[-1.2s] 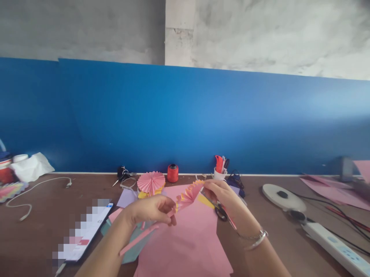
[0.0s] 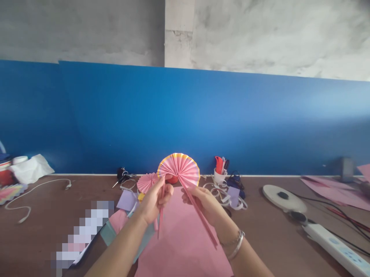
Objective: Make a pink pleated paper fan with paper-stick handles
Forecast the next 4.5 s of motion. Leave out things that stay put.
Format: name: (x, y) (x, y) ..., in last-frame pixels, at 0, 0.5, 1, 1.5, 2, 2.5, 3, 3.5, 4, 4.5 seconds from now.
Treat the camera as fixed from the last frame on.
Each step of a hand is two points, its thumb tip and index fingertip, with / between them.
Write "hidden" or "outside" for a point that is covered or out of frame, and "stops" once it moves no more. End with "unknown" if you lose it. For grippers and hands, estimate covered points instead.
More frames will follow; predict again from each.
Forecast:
pink pleated paper fan with yellow edge: (179, 172) (190, 199) (193, 186) (196, 189) (197, 196) (198, 203) (198, 202) (187, 189) (186, 201) (187, 192)
left hand: (167, 176)/(170, 193) (175, 198)/(178, 206) (177, 194)/(182, 200) (181, 186)/(181, 186) (181, 188)/(179, 195) (184, 193)/(184, 193) (184, 197)/(184, 197) (175, 182)/(174, 188) (181, 187)/(179, 186) (173, 182)/(172, 185)
right hand: (188, 188)/(183, 192) (191, 193)/(191, 177) (207, 175)/(207, 181) (207, 178)/(207, 177) (204, 180)/(206, 188) (200, 191)/(192, 179) (200, 185)/(198, 185) (200, 186)/(198, 175) (194, 192)/(189, 182) (198, 181)/(195, 184)

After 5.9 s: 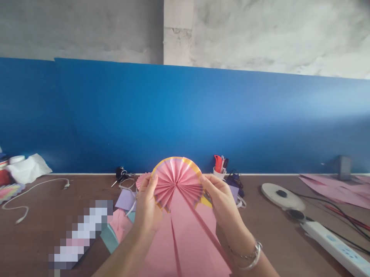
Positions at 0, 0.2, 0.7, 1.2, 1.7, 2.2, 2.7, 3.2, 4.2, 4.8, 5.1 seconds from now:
pink pleated paper fan with yellow edge: (176, 185) (172, 181) (165, 178) (178, 179) (184, 192) (178, 187) (172, 182) (168, 178) (167, 182) (170, 185) (174, 184)
left hand: (158, 174)/(156, 179) (152, 172)/(152, 179) (145, 176)/(147, 178) (152, 175)/(153, 172) (176, 194)/(184, 179) (167, 177)/(159, 183) (153, 169)/(150, 175) (150, 167)/(149, 171) (160, 175)/(156, 173) (160, 176)/(153, 168) (175, 188)/(179, 189)
right hand: (201, 177)/(196, 182) (194, 181)/(191, 180) (176, 193)/(176, 201) (192, 186)/(189, 184) (193, 202)/(180, 189) (198, 184)/(195, 193) (188, 197)/(190, 178) (198, 188)/(191, 190) (192, 190)/(190, 181) (194, 184)/(191, 187) (189, 188)/(185, 191)

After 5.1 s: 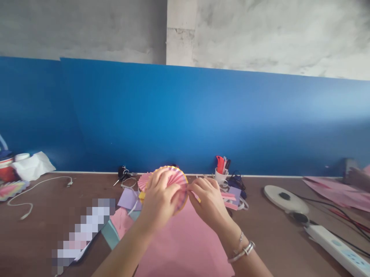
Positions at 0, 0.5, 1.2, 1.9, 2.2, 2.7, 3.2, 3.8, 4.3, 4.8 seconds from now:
pink pleated paper fan with yellow edge: (176, 185) (178, 191) (179, 198) (178, 197) (192, 168) (190, 168) (190, 169) (180, 171) (176, 173) (183, 170)
left hand: (178, 188)/(181, 190) (172, 189)/(176, 194) (176, 192)/(178, 197) (172, 190)/(174, 196) (145, 167)/(146, 162) (181, 184)/(185, 181) (177, 180)/(179, 183) (190, 192)/(195, 186) (188, 192)/(189, 186) (185, 191)/(187, 193)
right hand: (192, 189)/(187, 192) (190, 193)/(186, 194) (187, 195)/(185, 201) (190, 193)/(188, 199) (196, 183)/(196, 188) (191, 190)/(190, 189) (189, 190)/(188, 191) (190, 186)/(188, 191) (184, 189)/(182, 190) (188, 189)/(188, 194)

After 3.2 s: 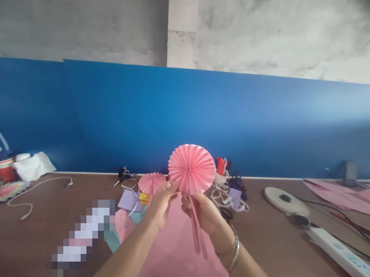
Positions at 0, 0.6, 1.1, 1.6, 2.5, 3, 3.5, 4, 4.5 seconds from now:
pink pleated paper fan with yellow edge: (191, 170) (181, 172) (177, 175) (184, 171) (193, 168) (195, 167) (196, 164) (187, 166) (183, 168)
pink pleated paper fan with yellow edge: (152, 184) (152, 184) (152, 184) (152, 184) (147, 178) (148, 153) (146, 150) (165, 168) (163, 168)
left hand: (178, 182)/(180, 184) (192, 193)/(196, 187) (189, 193)/(190, 188) (186, 192)/(188, 194) (149, 179)/(147, 182) (152, 171)/(150, 173) (157, 172)/(154, 177) (187, 191)/(188, 189) (194, 197)/(191, 189)
right hand: (190, 192)/(189, 193) (191, 188)/(189, 193) (185, 190)/(182, 191) (189, 190)/(189, 195) (193, 185)/(194, 191) (194, 184)/(195, 189) (196, 184)/(195, 188) (191, 190)/(190, 192) (190, 192)/(188, 194)

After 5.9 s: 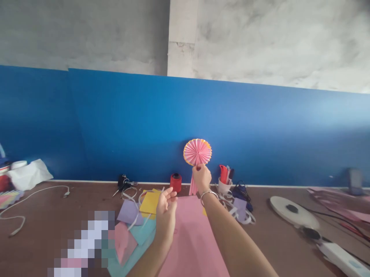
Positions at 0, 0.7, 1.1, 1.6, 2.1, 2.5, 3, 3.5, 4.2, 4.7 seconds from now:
small white paper strip: hidden hidden hidden hidden hidden hidden hidden outside outside (182, 251)
left hand: (176, 199)/(172, 189) (176, 201)/(174, 193) (174, 201)/(174, 194) (174, 201)/(173, 194) (178, 207)/(181, 201) (196, 263)/(204, 239) (177, 231)/(185, 222) (173, 239)/(183, 221) outside (164, 235)/(174, 221)
right hand: (197, 168)/(196, 169) (197, 172)/(196, 173) (195, 174)/(198, 175) (196, 175)/(197, 179) (195, 179)/(199, 182) (208, 188)/(208, 186) (196, 255)/(188, 236) (201, 241)/(197, 227) (201, 235)/(194, 224) (195, 269)/(193, 259)

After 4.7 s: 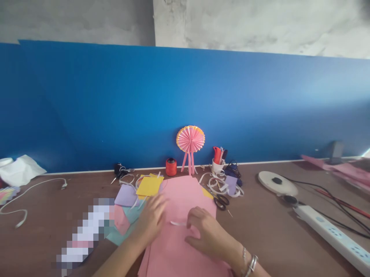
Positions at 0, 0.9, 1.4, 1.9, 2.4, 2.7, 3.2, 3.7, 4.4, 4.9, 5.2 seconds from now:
pink paper sheet: (182, 232) (185, 219) (185, 207) hidden (177, 220) (176, 217) (179, 209) (178, 210) (192, 199) (189, 192) (190, 194)
left hand: (161, 213)/(170, 201) (159, 206)/(165, 202) (157, 198)/(164, 197) unknown
right hand: (189, 237)/(187, 230) (174, 276)/(167, 263) (216, 194)/(211, 199) (186, 236)/(175, 238) (186, 201)/(183, 207) (186, 198)/(185, 201) (203, 193)/(207, 200) (201, 192)/(212, 203) (196, 185)/(204, 194) (197, 176)/(201, 186) (198, 175)/(195, 181)

